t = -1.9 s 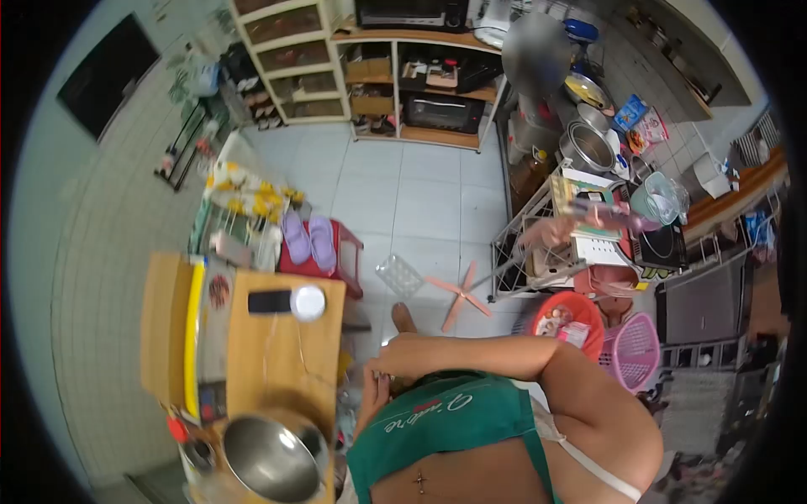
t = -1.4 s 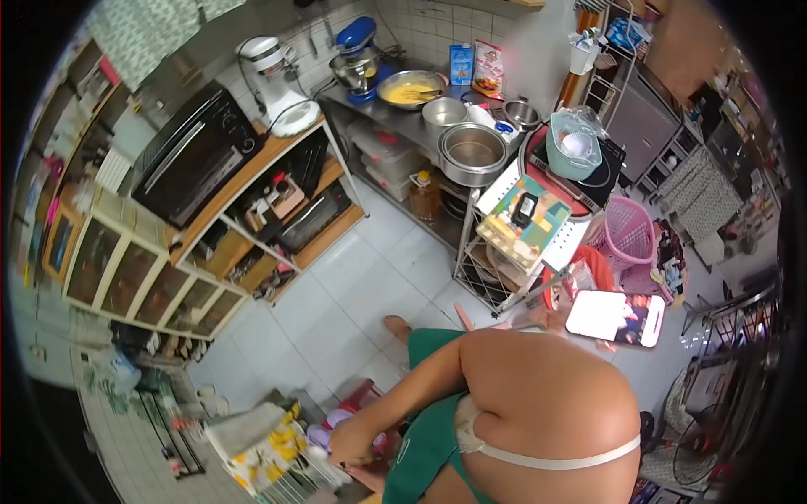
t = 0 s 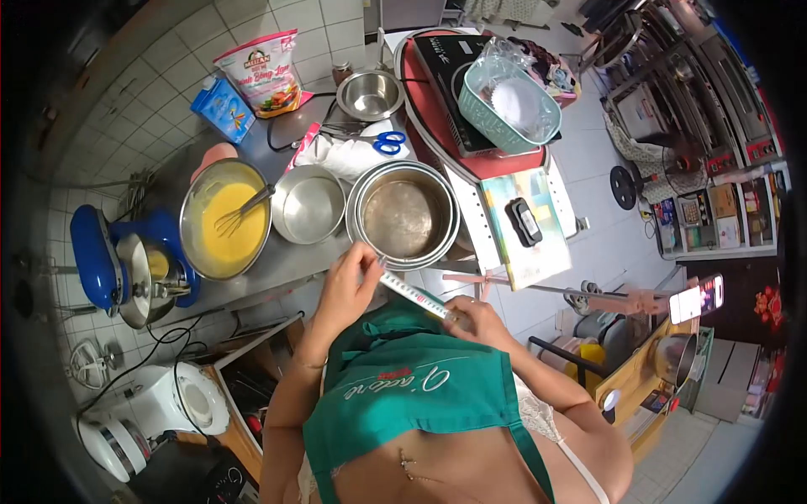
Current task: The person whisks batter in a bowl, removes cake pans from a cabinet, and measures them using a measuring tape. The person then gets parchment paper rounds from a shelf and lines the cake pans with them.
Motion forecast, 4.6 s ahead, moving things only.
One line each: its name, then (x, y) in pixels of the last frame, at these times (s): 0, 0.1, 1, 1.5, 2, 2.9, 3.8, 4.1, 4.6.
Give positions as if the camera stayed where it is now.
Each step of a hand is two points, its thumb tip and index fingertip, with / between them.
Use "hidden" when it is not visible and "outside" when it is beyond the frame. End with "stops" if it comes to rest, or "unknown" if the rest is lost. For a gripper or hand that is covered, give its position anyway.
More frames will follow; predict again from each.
yellow measuring tape: (454, 320) (466, 303) (534, 252) (536, 261) (522, 268) (514, 270) (503, 279) (492, 249) (473, 218)
dark tarnished cake pan: (403, 215) (403, 215) (396, 211) (365, 168) (363, 99) (367, 44) (458, 49) stops
deep silver cake pan: (403, 217) (403, 217) (403, 209) (382, 170) (374, 104) (367, 95) (357, 80) (348, 90) (407, 207)
left hand: (377, 262)/(369, 262) (397, 239)/(388, 236) (346, 186)/(343, 178) (316, 148)/(312, 139) (314, 100)/(305, 88) (314, 38)/(303, 40) (420, 102)/(404, 89) (350, 126)/(354, 122) (384, 273)/(387, 266)
right hand: (445, 325)/(448, 313) (458, 308)/(462, 299) (529, 244)/(533, 241) (531, 252)/(533, 251) (516, 266)/(520, 263) (508, 266)/(512, 261) (500, 277)/(501, 270) (491, 251)/(489, 241) (464, 223)/(463, 218)

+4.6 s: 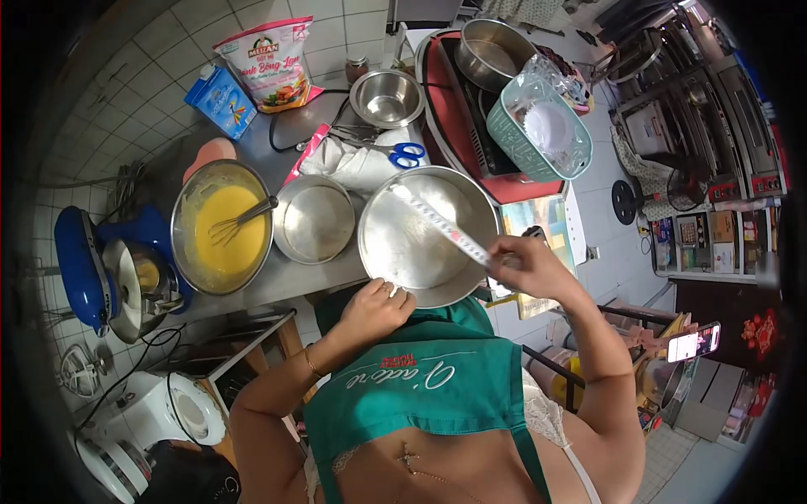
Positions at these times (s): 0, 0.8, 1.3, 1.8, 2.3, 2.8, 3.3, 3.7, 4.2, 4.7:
yellow measuring tape: (502, 263) (434, 272) (440, 267) (451, 276) (480, 302) (481, 300) (503, 284) (536, 306) (537, 340) (479, 285)
deep silver cake pan: (427, 237) (381, 254) (386, 247) (402, 251) (408, 250) (408, 250) (326, 238) (422, 64) (529, 24) (523, 33)
left hand: (399, 307)/(403, 299) (375, 326)/(382, 312) (337, 244)/(319, 215) (343, 251)/(348, 212) (342, 250)/(351, 210) (343, 246)/(352, 210) (246, 246)/(206, 213) (307, 47)/(312, 23) (472, 2)/outside (426, 42)/(419, 42)
right hand: (493, 270)/(491, 261) (424, 278)/(426, 267) (430, 269)/(433, 268) (443, 287)/(457, 255) (473, 316)/(488, 286) (472, 315)/(478, 285) (497, 295)/(495, 275) (530, 312)/(532, 296) (534, 343)/(533, 332) (475, 296)/(480, 279)

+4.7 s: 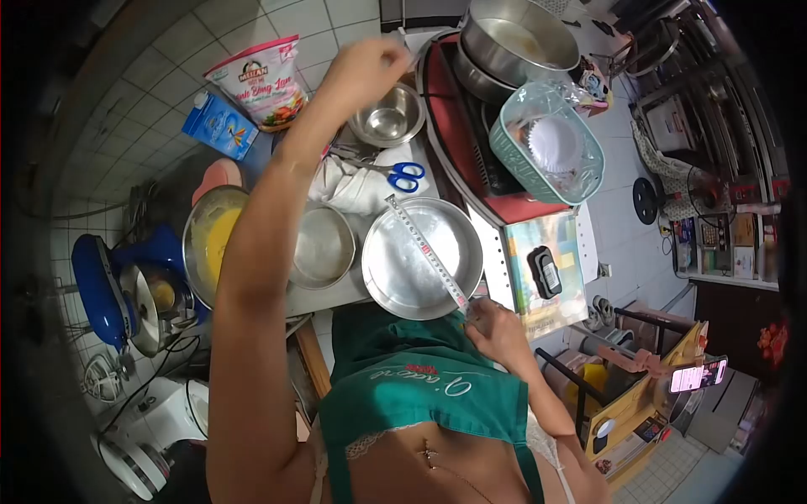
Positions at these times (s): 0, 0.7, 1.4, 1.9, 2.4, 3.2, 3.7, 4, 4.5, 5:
yellow measuring tape: (474, 315) (468, 317) (472, 326) (490, 343) (476, 328) stops
left hand: (408, 63)/(402, 61) (396, 213)/(395, 207) (399, 218)/(398, 213) (394, 217)/(392, 214) stops
right hand: (470, 326)/(476, 309) (458, 327)/(473, 305) (461, 341)/(477, 316) (479, 357)/(488, 331) (467, 344)/(481, 322) (465, 346)/(477, 324) (465, 344)/(476, 321) (465, 344)/(477, 322) (463, 341)/(476, 320) (462, 345)/(480, 326)

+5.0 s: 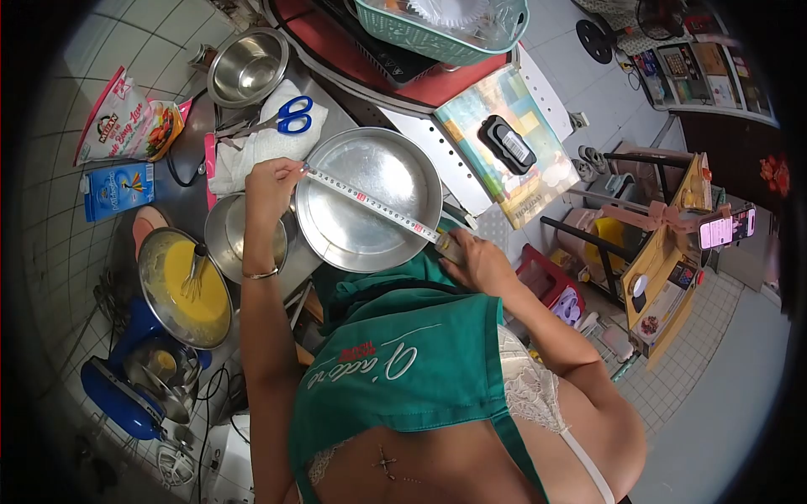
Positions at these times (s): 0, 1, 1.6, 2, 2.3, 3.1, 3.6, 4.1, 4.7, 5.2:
yellow measuring tape: (448, 246) (472, 252) (474, 252) (472, 253) (471, 256) (465, 252) (535, 116) (508, 194) hidden hidden
shallow silver cake pan: (368, 199) (368, 199) (368, 199) (368, 199) (368, 199) (368, 199) (361, 195) (344, 210) stops
left hand: (302, 170)/(302, 167) (297, 171)/(298, 170) (298, 172)/(298, 170) (298, 172)/(298, 169) (299, 173)/(296, 168) (435, 259)/(438, 224) (361, 278)/(358, 263) (347, 300)/(338, 283) (412, 474)/(407, 475) (508, 459)/(508, 459)
right hand: (444, 266)/(456, 236) (471, 273)/(480, 243) (471, 272)/(480, 242) (469, 273)/(480, 242) (467, 274)/(478, 245) (456, 272)/(468, 228) (519, 121)/(538, 99) (386, 222)/(361, 186) (386, 462)/(370, 469) (473, 489)/(469, 490)

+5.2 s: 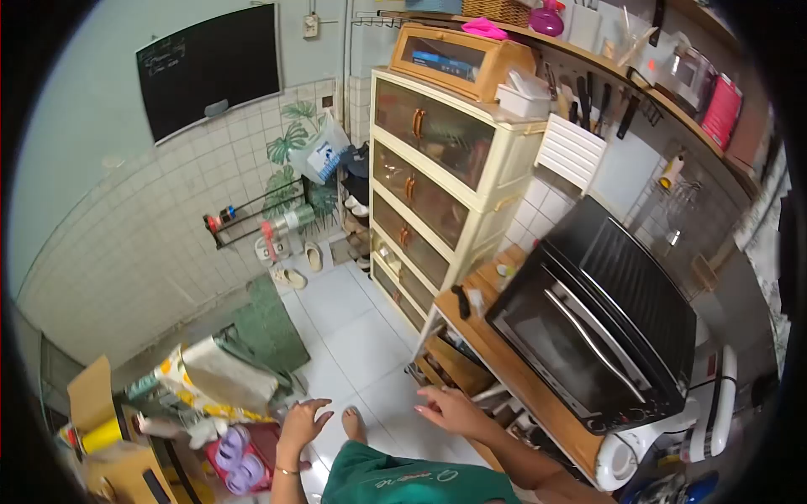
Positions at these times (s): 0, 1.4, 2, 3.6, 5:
left hand: (332, 414)/(329, 404) outside outside (445, 206)/(454, 211) unknown
right hand: (419, 413)/(422, 397) outside outside unknown

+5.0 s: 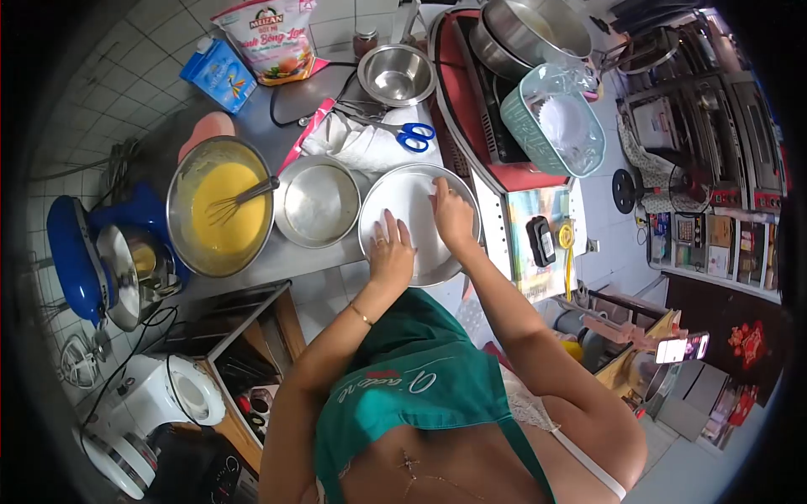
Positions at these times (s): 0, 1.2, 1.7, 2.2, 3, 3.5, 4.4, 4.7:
white parchment round: (416, 224) (406, 251) (389, 495) hidden hidden hidden hidden hidden
left hand: (412, 253)/(405, 222) (353, 362)/(350, 346) (368, 490)/(356, 490) outside outside outside outside outside
right hand: (435, 195)/(440, 185) (378, 264)/(374, 234) outside outside unknown

